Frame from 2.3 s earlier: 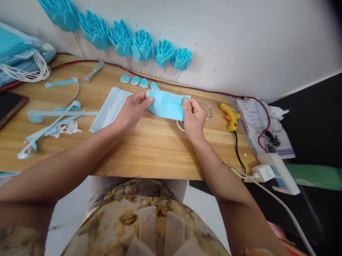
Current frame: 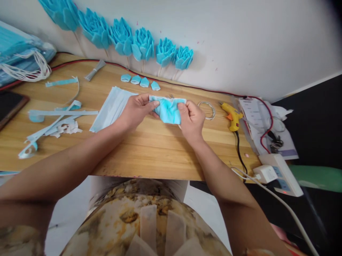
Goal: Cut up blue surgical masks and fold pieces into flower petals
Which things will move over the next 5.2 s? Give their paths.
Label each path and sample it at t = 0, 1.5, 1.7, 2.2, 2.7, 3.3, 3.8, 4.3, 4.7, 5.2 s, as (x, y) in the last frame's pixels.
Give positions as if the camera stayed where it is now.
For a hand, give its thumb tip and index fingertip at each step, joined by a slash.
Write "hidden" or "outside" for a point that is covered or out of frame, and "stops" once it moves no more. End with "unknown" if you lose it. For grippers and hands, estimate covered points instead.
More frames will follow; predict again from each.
trimmed blue surgical mask piece: (169, 110) (169, 103) (167, 107) (169, 103) (166, 110) (168, 107) (170, 98) (168, 110) (170, 101) (168, 105)
left hand: (165, 102)/(160, 105) (161, 97)/(158, 102) (162, 99)/(159, 103) (162, 95)/(157, 101) (165, 100)/(159, 105) (166, 100)/(160, 104) (162, 96)/(157, 101) (165, 102)/(159, 106) (158, 97)/(154, 101) (162, 101)/(160, 103)
right hand: (181, 100)/(182, 115) (180, 100)/(181, 115) (177, 101)/(179, 116) (180, 100)/(179, 115) (174, 103)/(175, 117) (179, 102)/(176, 115) (182, 99)/(178, 114) (178, 102)/(175, 115) (184, 98)/(179, 112) (177, 101)/(176, 115)

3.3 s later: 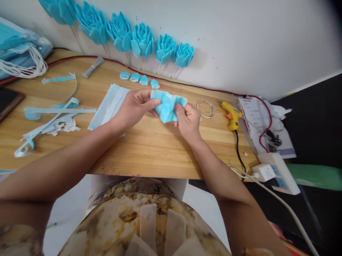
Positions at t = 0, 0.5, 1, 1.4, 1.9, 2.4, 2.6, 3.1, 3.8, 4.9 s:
trimmed blue surgical mask piece: (168, 105) (170, 96) (168, 108) (170, 100) (168, 103) (167, 106) (169, 104) (167, 107) (167, 107) (169, 103)
left hand: (166, 98)/(160, 102) (162, 94)/(156, 99) (165, 100)/(159, 105) (158, 95)/(154, 100) (162, 99)/(159, 101) (163, 99)/(158, 103) (163, 99)/(159, 103) (164, 100)/(159, 104) (163, 101)/(160, 104) (162, 98)/(158, 101)

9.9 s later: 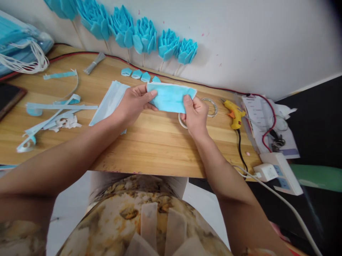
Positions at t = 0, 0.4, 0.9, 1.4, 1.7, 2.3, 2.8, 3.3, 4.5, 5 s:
trimmed blue surgical mask piece: (170, 97) (169, 98) (165, 102) (171, 98) (167, 101) (168, 100) (167, 100) (172, 98) (168, 101) (164, 102)
right hand: (183, 95)/(179, 110) (180, 96)/(178, 112) (176, 99)/(175, 113) (183, 95)/(180, 110) (178, 98)/(177, 112) (180, 96)/(178, 112) (179, 96)/(177, 111) (182, 95)/(179, 110) (177, 98)/(177, 112) (174, 100)/(175, 114)

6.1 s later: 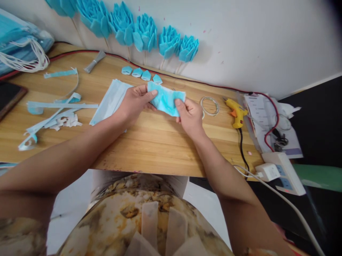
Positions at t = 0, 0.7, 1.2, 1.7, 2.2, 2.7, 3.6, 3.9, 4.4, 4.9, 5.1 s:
trimmed blue surgical mask piece: (167, 99) (167, 99) (173, 97) (172, 95) (168, 99) (169, 102) (170, 93) (168, 94) (168, 97) (175, 93) (200, 71)
left hand: (161, 89)/(159, 96) (162, 90)/(160, 96) (163, 90)/(160, 96) (162, 88)/(160, 94) (163, 91)/(161, 95) (165, 97)/(163, 101) (163, 86)/(161, 88) (158, 84)/(158, 86) (161, 93)/(161, 95) (158, 83)/(152, 91) (152, 81)/(151, 88)
right hand: (178, 96)/(177, 111) (178, 97)/(177, 111) (186, 91)/(181, 108) (188, 91)/(183, 107) (178, 96)/(177, 112) (176, 98)/(175, 113) (179, 99)/(176, 108) (179, 98)/(177, 111) (178, 96)/(179, 110) (192, 87)/(188, 102) (211, 80)/(205, 98)

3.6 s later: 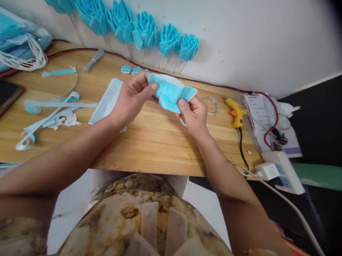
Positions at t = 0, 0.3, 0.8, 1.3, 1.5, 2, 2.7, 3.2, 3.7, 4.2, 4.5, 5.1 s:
trimmed blue surgical mask piece: (170, 92) (168, 93) (168, 96) (175, 92) (200, 69) (171, 101) (165, 101) (196, 81) (176, 92) (167, 93) (169, 87) (167, 91)
left hand: (163, 85)/(161, 86) (158, 83)/(158, 84) (161, 91)/(161, 93) (158, 81)/(152, 90) (152, 80)/(151, 87) (156, 80)/(156, 92) (157, 81)/(158, 93) (156, 79)/(160, 93) (159, 80)/(164, 88) (160, 93)/(157, 92) (158, 85)/(156, 89) (160, 84)/(153, 95)
right hand: (179, 98)/(176, 107) (179, 97)/(177, 110) (178, 95)/(179, 109) (193, 86)/(189, 101) (212, 78)/(205, 97) (182, 90)/(184, 106) (174, 96)/(178, 106) (197, 84)/(193, 99) (183, 89)/(184, 100) (177, 92)/(178, 105) (182, 93)/(177, 98) (177, 95)/(178, 103)

